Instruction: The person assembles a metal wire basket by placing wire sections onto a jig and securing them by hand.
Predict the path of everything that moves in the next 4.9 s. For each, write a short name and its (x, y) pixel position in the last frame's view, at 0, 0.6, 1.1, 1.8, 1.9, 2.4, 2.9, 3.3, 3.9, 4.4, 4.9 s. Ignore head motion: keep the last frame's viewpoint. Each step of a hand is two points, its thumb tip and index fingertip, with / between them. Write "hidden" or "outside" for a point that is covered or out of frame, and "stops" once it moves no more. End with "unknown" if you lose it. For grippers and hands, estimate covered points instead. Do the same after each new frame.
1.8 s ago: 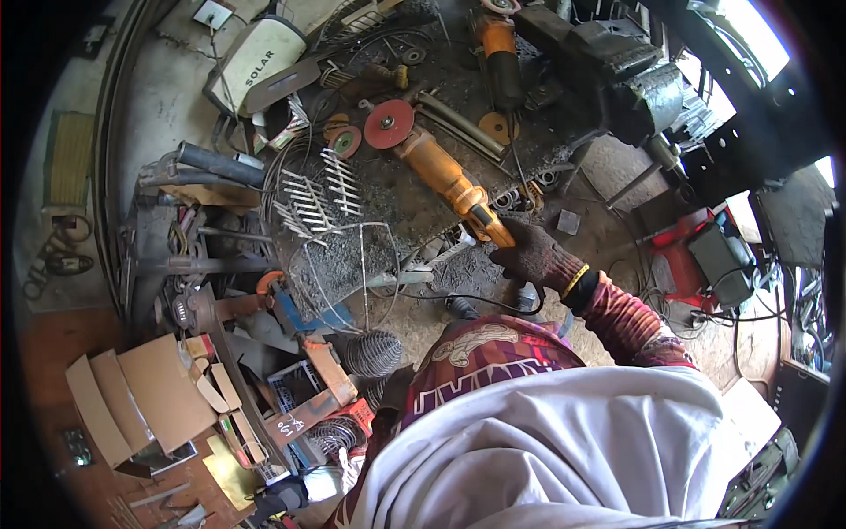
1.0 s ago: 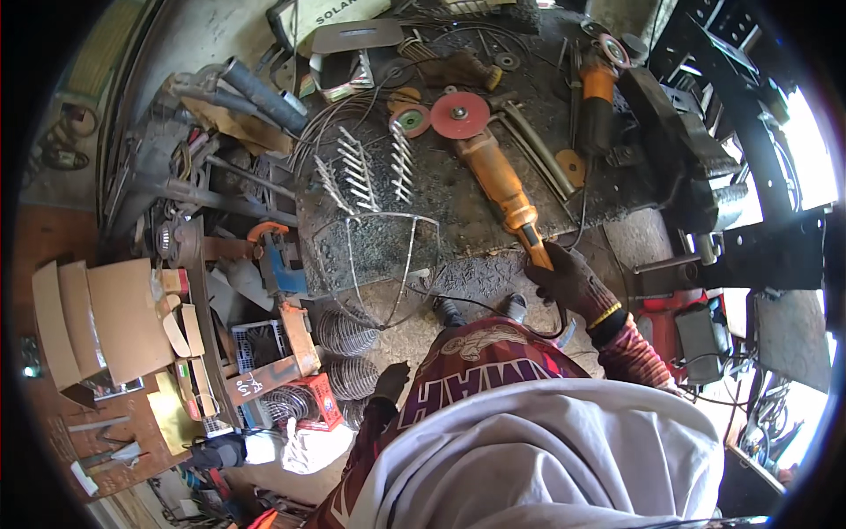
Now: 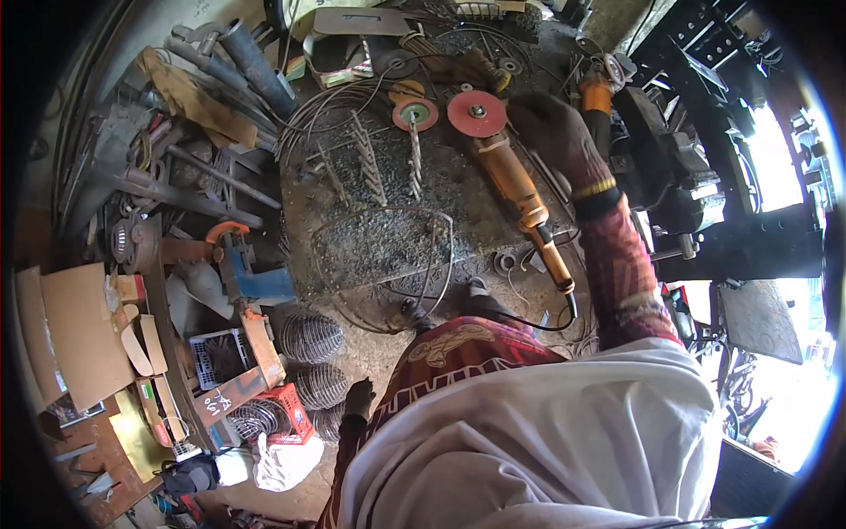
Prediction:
curved steel wire section: hidden hidden hidden hidden hidden (424, 55) (368, 219) (386, 215) (380, 217) (380, 201) (377, 205)
left hand: (376, 391)/(373, 379) (400, 427)/(398, 420) (403, 427)/(402, 420) (399, 421)/(401, 412) (398, 419)/(400, 411) (294, 323)/(278, 300) (315, 263)/(315, 253) (310, 260)/(312, 244) (319, 272)/(315, 255) (318, 252)/(316, 243) (292, 262)/(292, 244)
right hand: (514, 111)/(515, 101) (493, 55)/(497, 52) (504, 49)/(509, 47) (523, 19)/(522, 12) (528, 7)/outside (551, 93)/(528, 74) (439, 230)/(430, 208) (498, 221)/(492, 205) (467, 229)/(467, 218) (459, 228)/(465, 217) (468, 225)/(466, 213)

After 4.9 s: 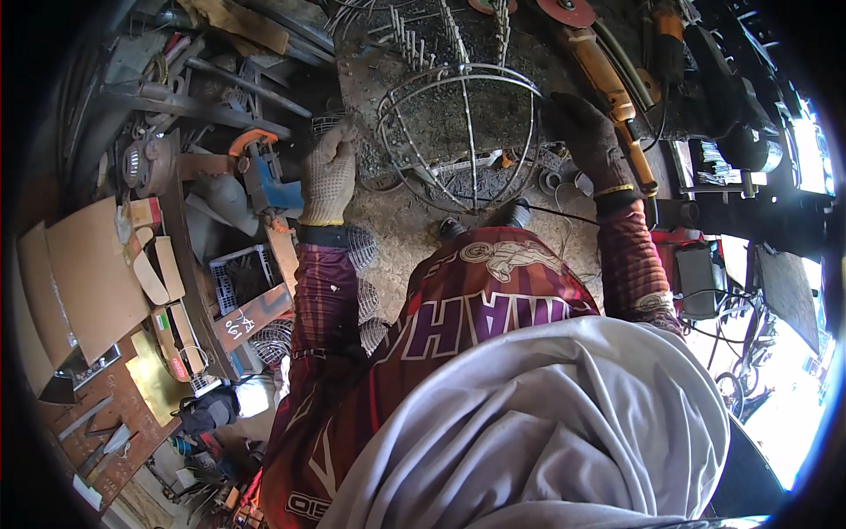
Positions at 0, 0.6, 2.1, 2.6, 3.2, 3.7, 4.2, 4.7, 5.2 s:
left hand: (351, 136)/(351, 118) (380, 127)/(373, 122) (369, 134)/(365, 127) (375, 128)/(369, 124) (420, 98)/(428, 80) (418, 91)/(427, 78) (419, 90)/(425, 78) (422, 88)/(425, 78) (422, 89)/(419, 83)

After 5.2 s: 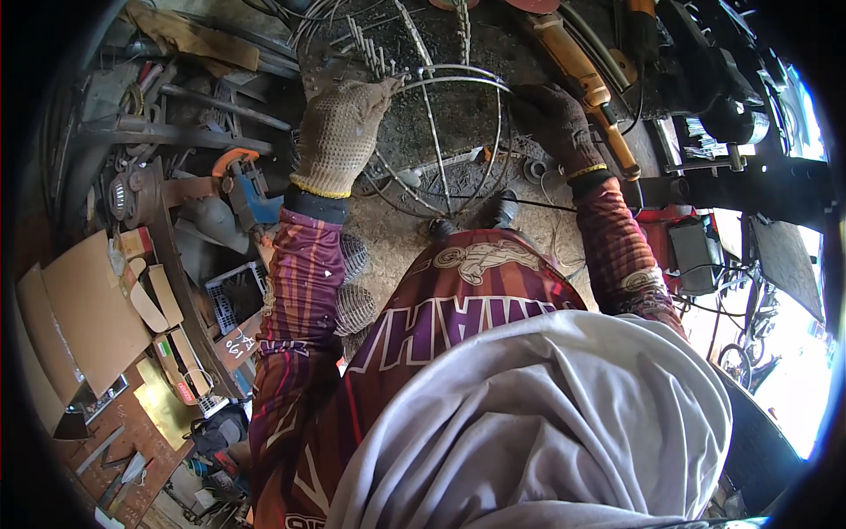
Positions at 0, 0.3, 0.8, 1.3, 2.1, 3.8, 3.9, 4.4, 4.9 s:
curved steel wire section: (427, 81) (422, 82) hidden hidden hidden (455, 86) (452, 85) (428, 82) (426, 85)
left hand: (387, 98)/(383, 91) (379, 103)/(377, 97) (355, 99)/(359, 86) (319, 82)/(320, 62) (311, 81)/(310, 59) (363, 111)/(372, 97) (369, 109)/(379, 95) (389, 103)/(394, 88) (382, 108)/(385, 94)
right hand: (517, 103)/(515, 97) (513, 104)/(514, 92) (517, 105)/(520, 89) (516, 94)/(516, 83) (514, 92)/(516, 83) (533, 127)/(536, 111) (540, 134)/(544, 116) (506, 59)/(501, 43) (488, 38)/(475, 29)

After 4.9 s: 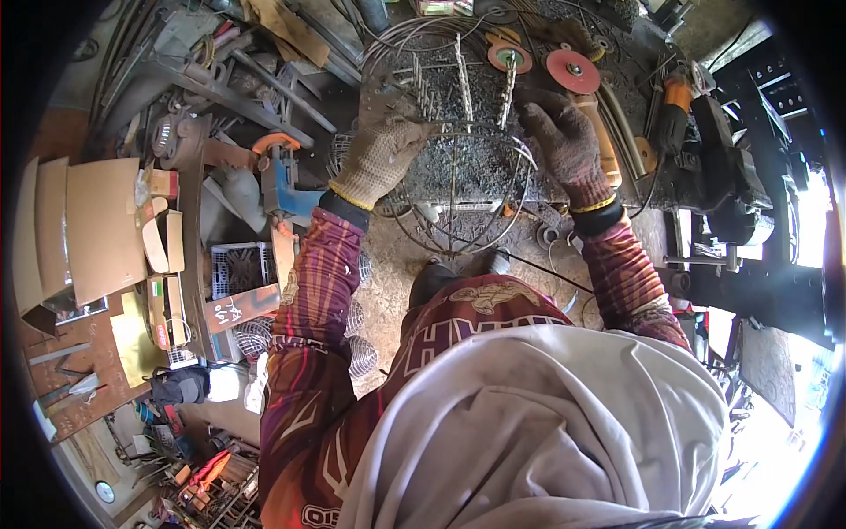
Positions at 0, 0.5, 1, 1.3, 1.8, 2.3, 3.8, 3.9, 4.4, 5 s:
curved steel wire section: (463, 132) (464, 132) (483, 131) stops
welding electrode holder with cable: hidden hidden hidden outside outside outside (655, 406) (660, 406) (692, 406) (641, 371)
left hand: (420, 142)/(426, 131) (443, 136)/(450, 132) (411, 118)/(416, 89) (369, 15)/(362, 4) outside outside (567, 357)/(584, 341) (577, 364)/(597, 345) (599, 363)/(620, 347) (464, 313)/(465, 287)
right hand: (524, 105)/(516, 94) (459, 61)/(458, 47) (591, 145)/(593, 126) (623, 261)/(627, 246) (593, 298)/(598, 288) (584, 282)/(590, 271) (621, 354)/(635, 327) (623, 355)/(634, 322) (646, 338)/(664, 308) (599, 339)/(633, 326)

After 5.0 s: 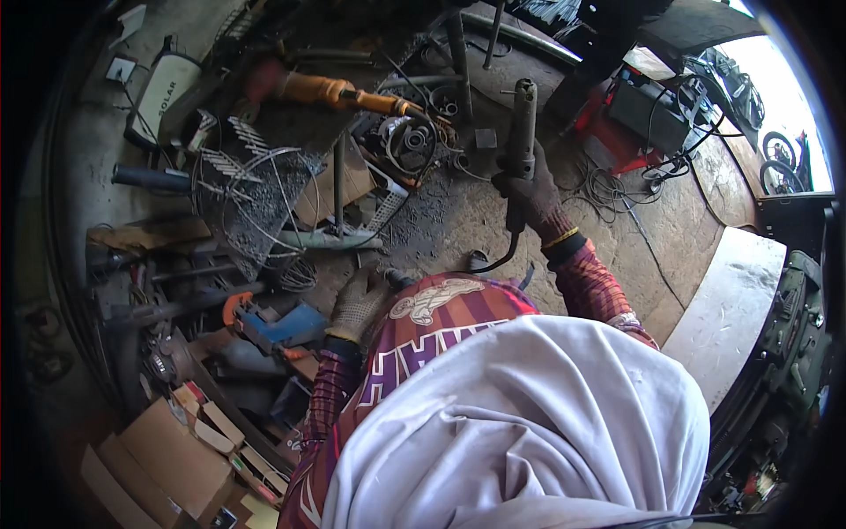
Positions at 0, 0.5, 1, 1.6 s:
welding electrode holder with cable: (521, 148) (531, 154) (521, 189) (553, 172)
left hand: (389, 280)/(378, 263) (384, 303)/(376, 285) (346, 199)/(351, 168) (162, 71)/(169, 68)
right hand: (496, 177)/(518, 135) (515, 185)/(541, 140) (502, 224)/(530, 168) (526, 204)/(557, 170)

